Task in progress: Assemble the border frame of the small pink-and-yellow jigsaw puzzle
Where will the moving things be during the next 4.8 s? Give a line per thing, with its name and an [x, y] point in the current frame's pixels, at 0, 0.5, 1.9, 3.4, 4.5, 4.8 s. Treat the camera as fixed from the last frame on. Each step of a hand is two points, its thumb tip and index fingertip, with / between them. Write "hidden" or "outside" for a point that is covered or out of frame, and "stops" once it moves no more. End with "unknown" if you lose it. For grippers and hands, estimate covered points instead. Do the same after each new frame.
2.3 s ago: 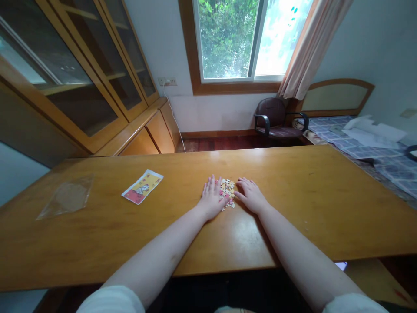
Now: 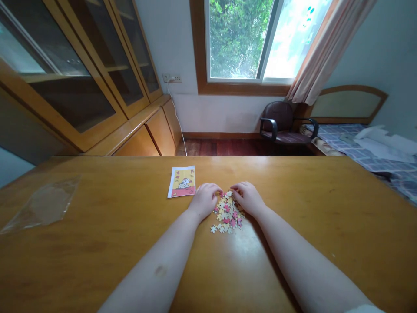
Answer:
left hand: [214, 195]/[223, 193] [210, 195]/[219, 187] [216, 200]/[226, 191] [213, 191]/[218, 188] [221, 196]/[226, 194] [222, 199]/[225, 190]

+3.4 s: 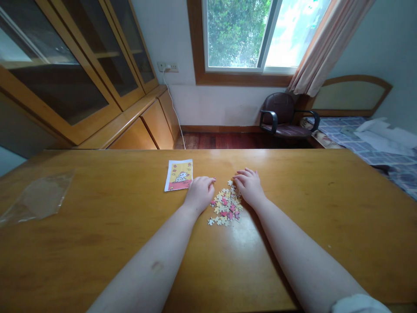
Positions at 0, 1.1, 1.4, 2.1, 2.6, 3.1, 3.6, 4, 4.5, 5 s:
pale yellow puzzle piece: hidden hidden hidden hidden hidden hidden [231, 190] [233, 187] [235, 180] hidden
left hand: [211, 184]/[216, 182] [219, 190]/[224, 188] [220, 192]/[223, 184] [200, 175]/[205, 173] [213, 185]/[218, 184] [214, 186]/[220, 184] [215, 188]/[219, 182] [214, 187]/[218, 182] [213, 187]/[218, 186] [215, 188]/[219, 182]
right hand: [236, 178]/[232, 179] [237, 180]/[232, 182] [230, 182]/[225, 181] [237, 190]/[233, 190] [233, 185]/[230, 185] [237, 185]/[231, 188] [236, 188]/[228, 187] [237, 185]/[234, 186] [239, 181]/[235, 182] [227, 188]/[225, 185]

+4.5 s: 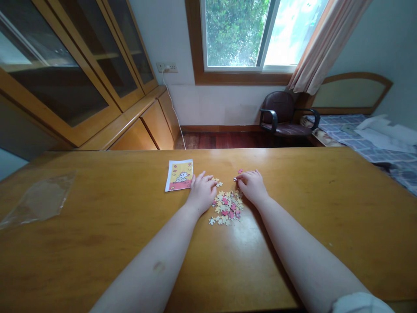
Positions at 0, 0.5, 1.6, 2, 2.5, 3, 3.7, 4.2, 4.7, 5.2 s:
pale yellow puzzle piece: [235, 179] hidden [238, 173] stops
yellow puzzle piece: hidden hidden hidden hidden [236, 191] [241, 185] [241, 179] stops
right hand: [239, 180]/[235, 181] [227, 188]/[226, 185] [242, 177]/[237, 173] [243, 193]/[240, 187] [239, 195]/[233, 191] [243, 186]/[242, 182] [243, 186]/[240, 183] [242, 198]/[240, 195] [242, 195]/[240, 194] [244, 186]/[242, 186]

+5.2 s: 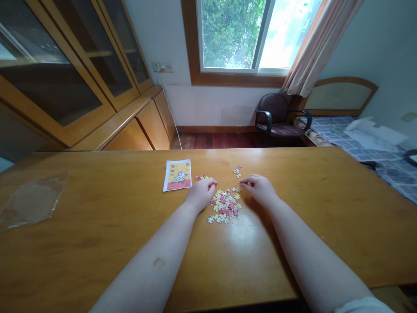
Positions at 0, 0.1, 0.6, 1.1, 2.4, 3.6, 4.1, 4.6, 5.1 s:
left hand: [212, 185]/[218, 185] [212, 185]/[218, 185] [216, 187]/[221, 184] [212, 184]/[214, 179] [211, 185]/[216, 182] [215, 190]/[221, 181] [224, 194]/[228, 184] [219, 191]/[225, 186] [220, 194]/[228, 186]
right hand: [241, 184]/[240, 185] [242, 182]/[239, 182] [234, 185]/[231, 185] [235, 190]/[235, 189] [237, 193]/[234, 193] [228, 197]/[224, 183] [239, 194]/[229, 197] [240, 196]/[231, 197] [233, 191]/[228, 183]

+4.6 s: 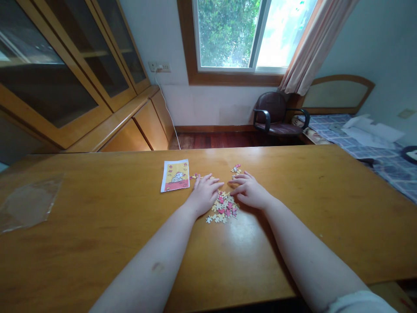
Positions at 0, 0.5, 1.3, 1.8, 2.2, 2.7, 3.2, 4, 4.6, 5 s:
pale yellow puzzle piece: hidden hidden [225, 187] [225, 189] [224, 190] [225, 189] [225, 189] [227, 188] [238, 184] [238, 184]
left hand: [217, 191]/[224, 185] [219, 194]/[226, 185] [221, 187]/[225, 188] [222, 189]/[221, 194] [222, 188]/[219, 195] [223, 187]/[218, 194] [222, 188]/[219, 194] [225, 190]/[224, 196] [219, 187]/[223, 187] [218, 186]/[222, 187]
right hand: [239, 195]/[229, 197] [232, 191]/[226, 183] [232, 188]/[228, 190] [231, 192]/[226, 194] [230, 193]/[225, 196] [231, 193]/[225, 196] [229, 191]/[230, 194] [230, 190]/[232, 193] [240, 184]/[243, 188] [243, 181]/[246, 185]

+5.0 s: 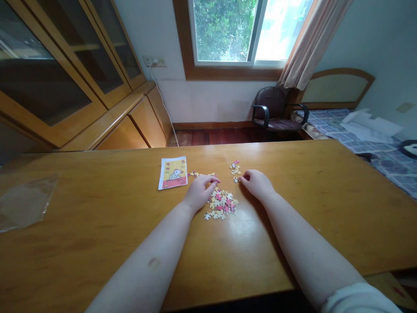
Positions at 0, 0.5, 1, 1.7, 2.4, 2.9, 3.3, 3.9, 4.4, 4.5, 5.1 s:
left hand: [216, 183]/[219, 183] [215, 182]/[219, 182] [214, 181]/[217, 181] [213, 189]/[223, 185] [209, 186]/[215, 180] [210, 187]/[218, 192] [210, 188]/[219, 192] [211, 188]/[219, 190] [215, 191]/[222, 183] [214, 190]/[221, 184] [211, 187]/[217, 183]
right hand: [241, 177]/[244, 181] [233, 185]/[232, 186] [234, 198]/[228, 198] [229, 187]/[224, 188] [235, 189]/[228, 196] [235, 189]/[227, 192] [234, 190]/[228, 193] [229, 191]/[223, 186] [224, 201]/[219, 190] stops

